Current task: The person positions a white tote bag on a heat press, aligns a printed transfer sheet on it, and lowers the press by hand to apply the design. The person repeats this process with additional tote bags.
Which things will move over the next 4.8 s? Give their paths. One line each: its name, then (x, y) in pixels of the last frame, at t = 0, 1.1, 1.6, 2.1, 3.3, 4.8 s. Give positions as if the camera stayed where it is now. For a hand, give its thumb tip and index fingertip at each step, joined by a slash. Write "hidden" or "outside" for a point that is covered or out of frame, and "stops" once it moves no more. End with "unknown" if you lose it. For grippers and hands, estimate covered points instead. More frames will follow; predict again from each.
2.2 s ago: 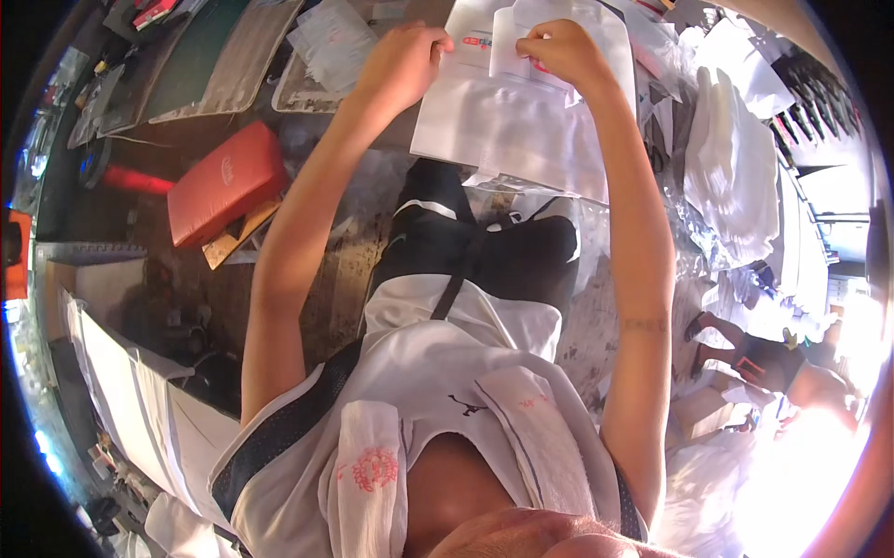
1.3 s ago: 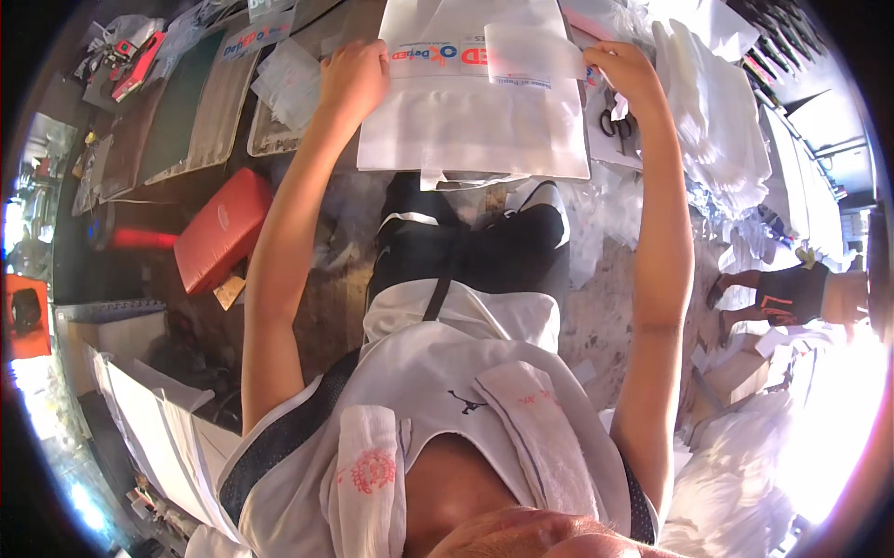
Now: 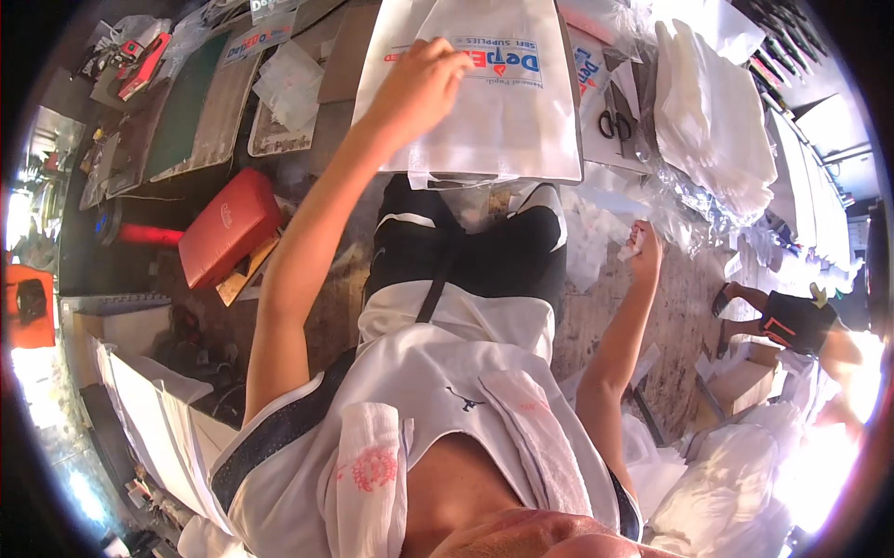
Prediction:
white tote bag: (472, 91) (511, 245) (491, 282) (596, 302) (594, 503) hidden
left hand: (465, 75)/(470, 67) (472, 346)/(485, 342) (441, 344)/(460, 330) (488, 331)/(501, 307) (607, 464)/(624, 451) (541, 324)/(545, 321)
right hand: (639, 221)/(637, 223) (618, 191)/(613, 184) (535, 213)/(559, 219) (666, 263)/(665, 241) outside (701, 124)/(705, 126)

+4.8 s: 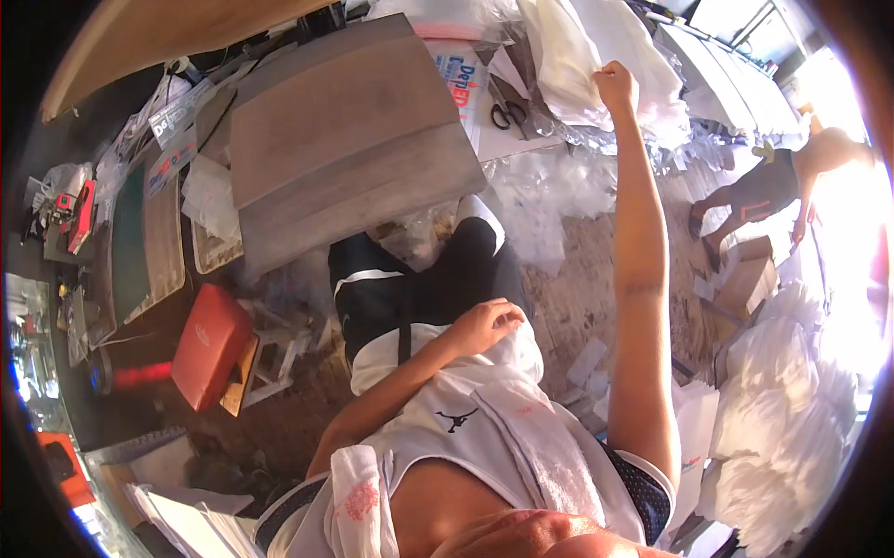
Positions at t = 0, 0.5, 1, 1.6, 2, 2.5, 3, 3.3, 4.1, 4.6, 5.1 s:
white tote bag: (594, 56) (596, 59) (596, 57) (597, 62) (613, 57) (520, 204) (401, 208) (361, 182) (371, 149) (355, 151) (349, 142)
left hand: (517, 324)/(520, 320) (508, 323)/(519, 317) (506, 323)/(514, 317) (503, 320)/(511, 316) (499, 293)/(504, 292) (543, 305)/(507, 197) (331, 220)/(343, 191) (250, 141)/(247, 136) (286, 150)/(274, 156) (299, 153)/(274, 126) (343, 160)/(320, 119)
right hand: (593, 72)/(599, 73) (590, 69)/(600, 75) (590, 70)/(600, 67) (589, 64)/(595, 71) (666, 29)/(664, 30) (544, 187)/(526, 185) (459, 176)/(455, 143) (447, 144)/(446, 138) (426, 81)/(443, 71) (419, 94)/(431, 70) (401, 226)/(397, 195)

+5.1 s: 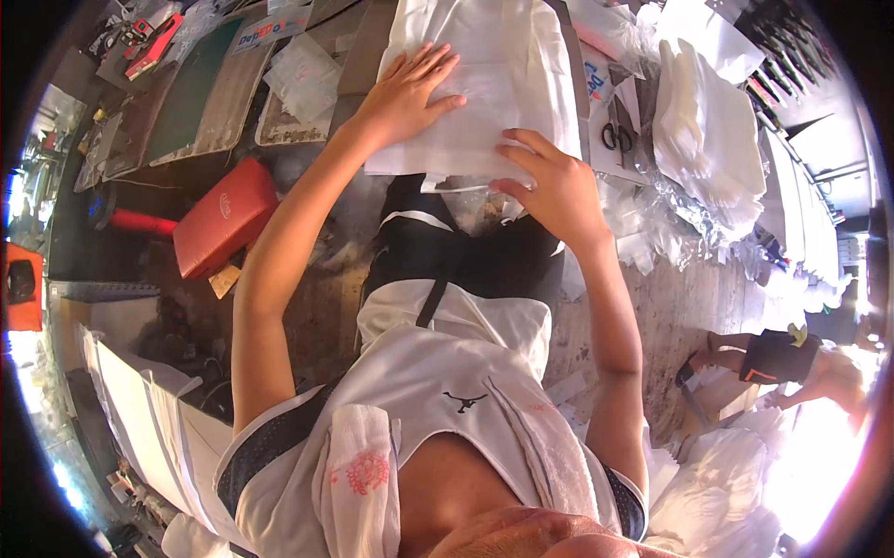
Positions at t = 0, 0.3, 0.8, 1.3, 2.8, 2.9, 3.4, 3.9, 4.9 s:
white tote bag: (478, 86) (483, 81) (480, 82) (485, 58) stops
red heat press lid with handle: hidden hidden hidden outside (473, 104) (472, 104) (466, 68) (471, 71) (474, 71)
right hand: (496, 185)/(505, 156) (490, 174)/(499, 147) (493, 169)/(500, 152) (493, 202)/(491, 188) (509, 31)/(519, 45) (493, 28)/(500, 37) (479, 43)/(498, 71) (479, 47)/(495, 73) (553, 135)/(574, 130)

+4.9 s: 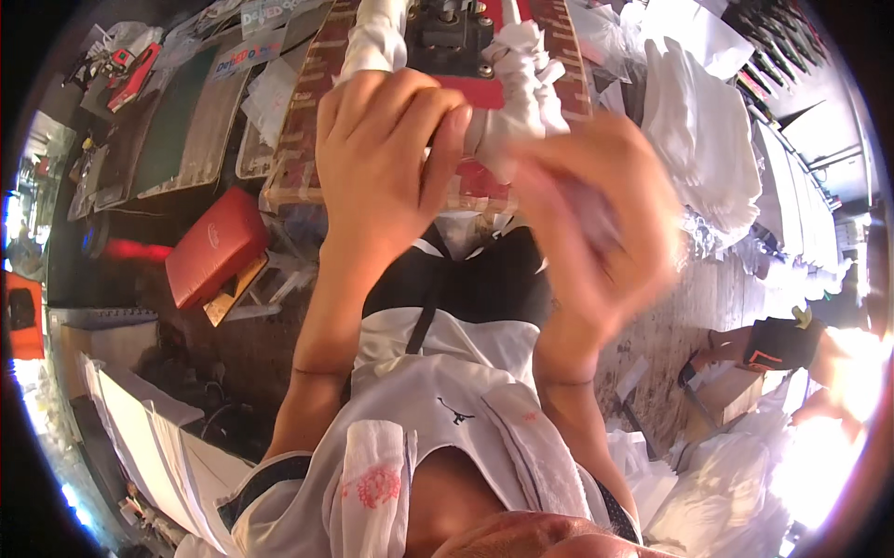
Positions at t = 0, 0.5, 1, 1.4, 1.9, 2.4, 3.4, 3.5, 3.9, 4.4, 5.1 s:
white tote bag: (450, 83) (450, 83) (450, 83) (453, 136) (452, 129) (454, 102) (459, 109) (463, 114) (452, 103) stops
printed DepEd transfer sheet: (574, 95) (574, 95) (574, 95) (574, 95) (574, 95) (574, 95) (574, 95) (574, 95) (569, 103) (605, 191) (575, 209)
small white cloth scrap: (594, 216) (638, 352) hidden hidden hidden hidden hidden hidden hidden hidden (683, 229)
left hand: (458, 118)/(445, 111) (477, 278)/(494, 274) (346, 124)/(346, 112) (352, 69)/(334, 68) (361, 75)/(339, 77) (376, 33)/(355, 33) (456, 109)/(451, 65) (453, 105)/(450, 62) (456, 130)/(466, 90) (546, 191)/(558, 125) (492, 248)/(499, 224)
right hand: (515, 181)/(538, 175) (613, 520)/(645, 492) (576, 149)/(577, 137) (543, 80)/(563, 66) (556, 87)/(564, 87) (538, 42)/(552, 41) (610, 117)/(610, 114) (592, 132)/(592, 128) (557, 155)/(554, 147) (644, 183)/(642, 178) (693, 174)/(685, 165)

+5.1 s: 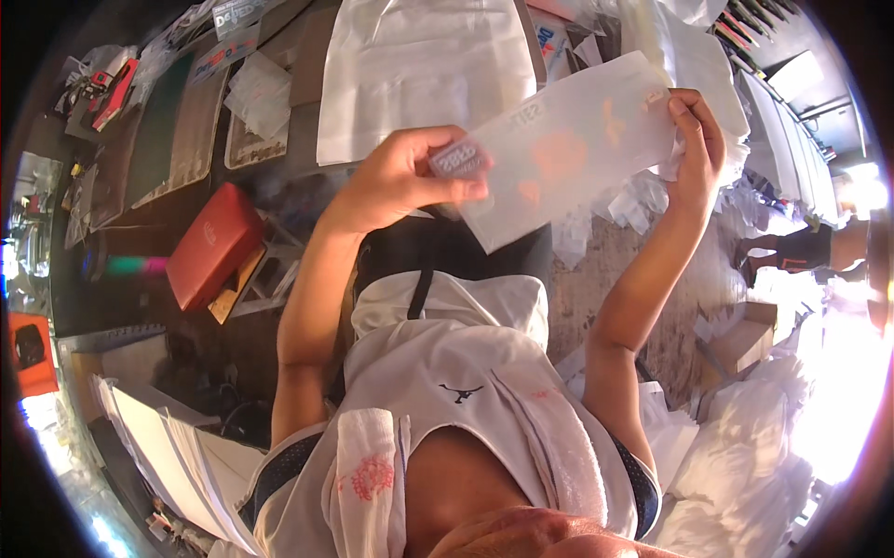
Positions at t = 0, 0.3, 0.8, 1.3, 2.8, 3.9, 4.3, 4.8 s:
printed DepEd transfer sheet: (559, 151) (519, 94) (434, 90) (474, 92) (435, 46) stops
small white cloth scrap: (670, 160) (636, 145) (576, 135) hidden hidden hidden hidden hidden
left hand: (478, 190)/(483, 168) (404, 112)/(405, 96) (367, 80)/(361, 56) (438, 143)/(437, 86) (379, 44)/(362, 28) unknown
right hand: (672, 105)/(663, 99) (636, 102)/(631, 97) (547, 126)/(554, 106) (494, 60)/(491, 47) (494, 48)/(501, 30) (487, 58)/(490, 42) stops

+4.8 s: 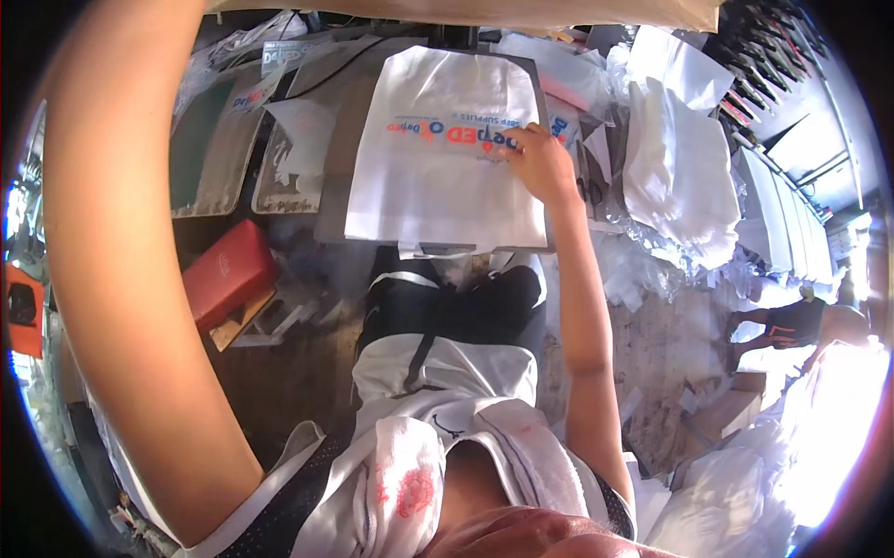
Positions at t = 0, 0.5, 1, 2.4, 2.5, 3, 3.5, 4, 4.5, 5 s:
red heat press lid with handle: (475, 11) (445, 55) (445, 159) (436, 153) (436, 150) (434, 143) (438, 141) (432, 159) (431, 159) (433, 150)
right hand: (504, 150)/(506, 134) (519, 144)/(522, 131) (641, 138)/(645, 112) (435, 190)/(444, 174) (434, 190)/(443, 177) (434, 193)/(442, 190) (429, 195)/(440, 187) (434, 192)/(440, 180) (436, 192)/(444, 187) (435, 194)/(443, 191)

